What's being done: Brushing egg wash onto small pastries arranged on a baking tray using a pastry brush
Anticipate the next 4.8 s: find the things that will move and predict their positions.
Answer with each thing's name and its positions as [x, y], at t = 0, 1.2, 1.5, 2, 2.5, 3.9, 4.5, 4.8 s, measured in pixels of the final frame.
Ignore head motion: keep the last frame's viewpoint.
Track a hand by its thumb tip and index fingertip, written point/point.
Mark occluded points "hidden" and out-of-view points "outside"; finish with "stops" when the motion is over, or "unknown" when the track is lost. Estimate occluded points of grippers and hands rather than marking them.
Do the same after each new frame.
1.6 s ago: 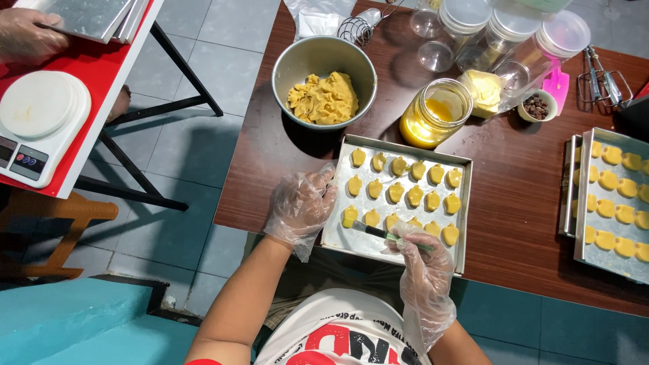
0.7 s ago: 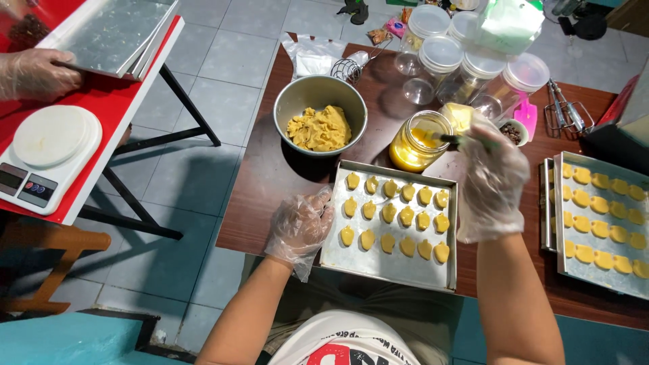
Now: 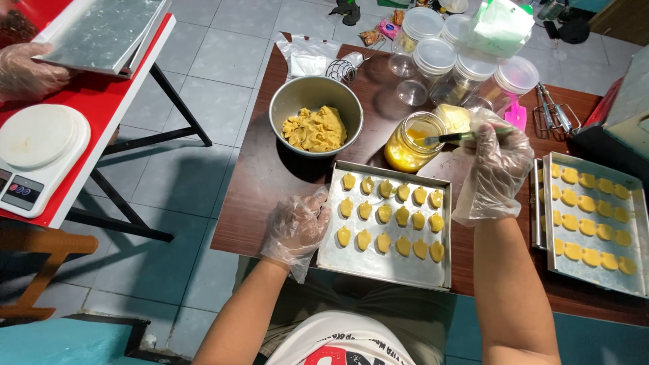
green-handled pastry brush: [453, 137] [465, 136] [471, 139] [467, 144] [464, 194] [411, 246] [402, 240] [406, 241]
right hand: [480, 123]/[482, 123] [500, 135]/[506, 136] [498, 136]/[501, 136] [485, 144]/[490, 144] [502, 195]/[486, 203] [429, 249]/[432, 249] [420, 241]/[422, 240] [424, 241]/[424, 242]

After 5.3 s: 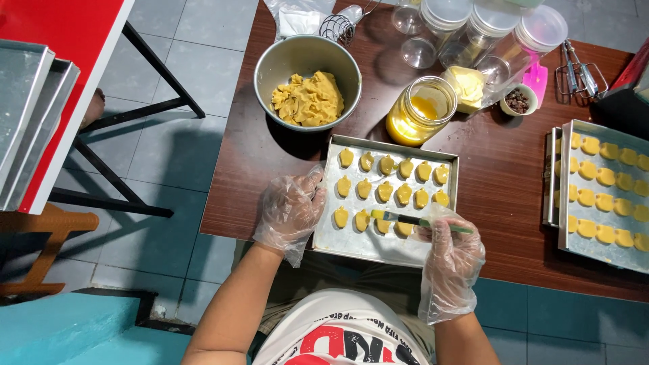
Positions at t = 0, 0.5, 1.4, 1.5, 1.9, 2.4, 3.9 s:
green-handled pastry brush: [421, 222] [399, 220] [413, 229] [406, 228] [411, 232] [418, 236] [397, 228]
right hand: [441, 221]/[442, 223] [415, 220]/[417, 220] [431, 229]/[434, 230] [421, 229]/[421, 228] [427, 233]/[428, 231] [436, 237]/[438, 238] [412, 231]/[413, 230]

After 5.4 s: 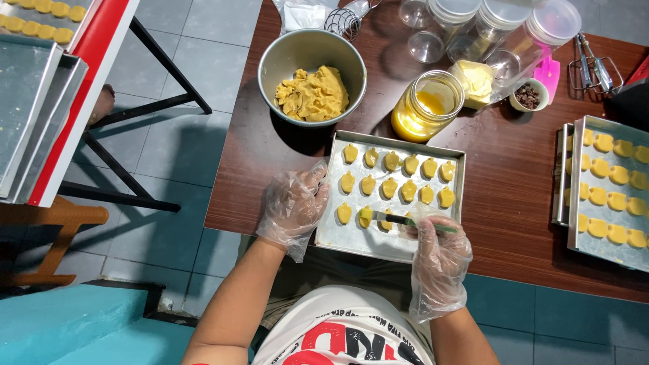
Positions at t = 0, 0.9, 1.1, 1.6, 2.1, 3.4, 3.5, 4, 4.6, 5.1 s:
green-handled pastry brush: [409, 221] [405, 222] [402, 217] [427, 224] [412, 226] [405, 225] [401, 223] [432, 232] [407, 220] [430, 226]
right hand: [421, 218]/[423, 220] [419, 225]/[422, 224] [415, 221]/[418, 220] [445, 227]/[448, 229] [425, 231]/[428, 228] [418, 229]/[419, 227] [413, 226]/[415, 224] [448, 235]/[451, 235] [416, 218]/[420, 218] [446, 230]/[450, 230]

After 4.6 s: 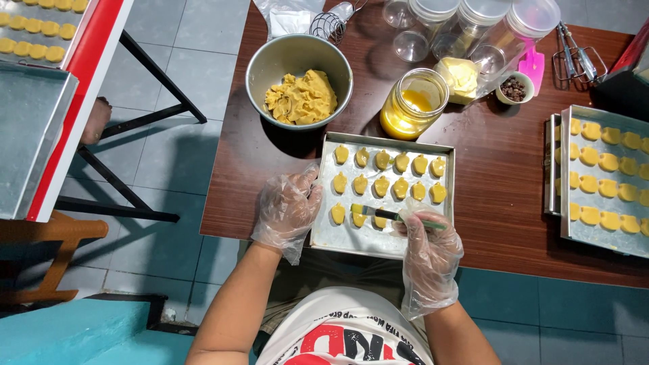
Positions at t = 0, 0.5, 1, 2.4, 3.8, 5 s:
green-handled pastry brush: [399, 217] [422, 222] [385, 218] [395, 230] [431, 95] [457, 103]
left hand: [320, 187]/[319, 169] [317, 186]/[318, 167] [316, 186]/[318, 165] [317, 186]/[316, 168] [313, 169]/[303, 169] [325, 186]/[320, 165]
right hand: [407, 215]/[412, 215] [438, 225]/[443, 225] [397, 226]/[399, 219] [409, 234]/[411, 232] [437, 76]/[434, 66] [462, 95]/[460, 90]

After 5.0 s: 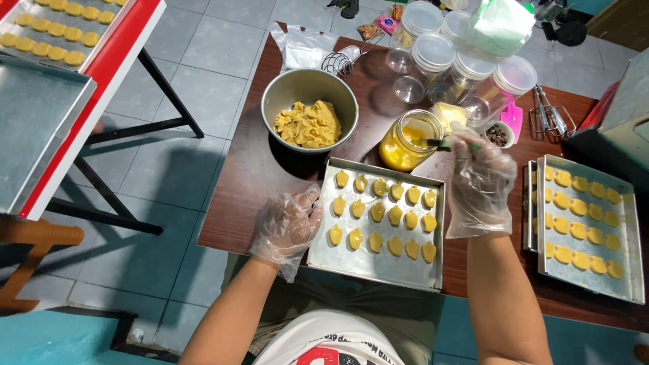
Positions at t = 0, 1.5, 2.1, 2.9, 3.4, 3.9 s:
green-handled pastry brush: [449, 144] [457, 233] [419, 253] [431, 257] [428, 256] [415, 256]
right hand: [454, 138]/[452, 133] [487, 235]/[479, 226] [446, 257]/[443, 258] [459, 261]/[455, 261] [455, 260]/[453, 261] [441, 260]/[440, 261]

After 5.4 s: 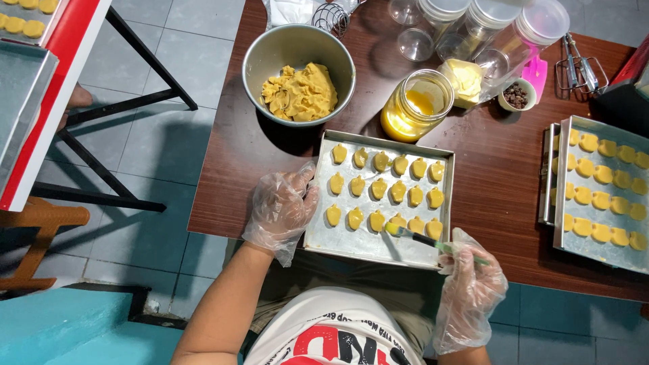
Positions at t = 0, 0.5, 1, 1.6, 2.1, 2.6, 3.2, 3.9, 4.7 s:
green-handled pastry brush: [436, 243] [434, 245] [416, 243] [441, 248] [423, 230] [434, 233] [430, 234] [438, 241] [421, 244]
right hand: [465, 249]/[462, 247] [464, 252]/[461, 250] [442, 249]/[439, 248] [469, 254]/[464, 251] [451, 238]/[449, 235] [462, 240]/[458, 237] [459, 241]/[456, 239] [467, 248]/[465, 248] [446, 250]/[446, 251]

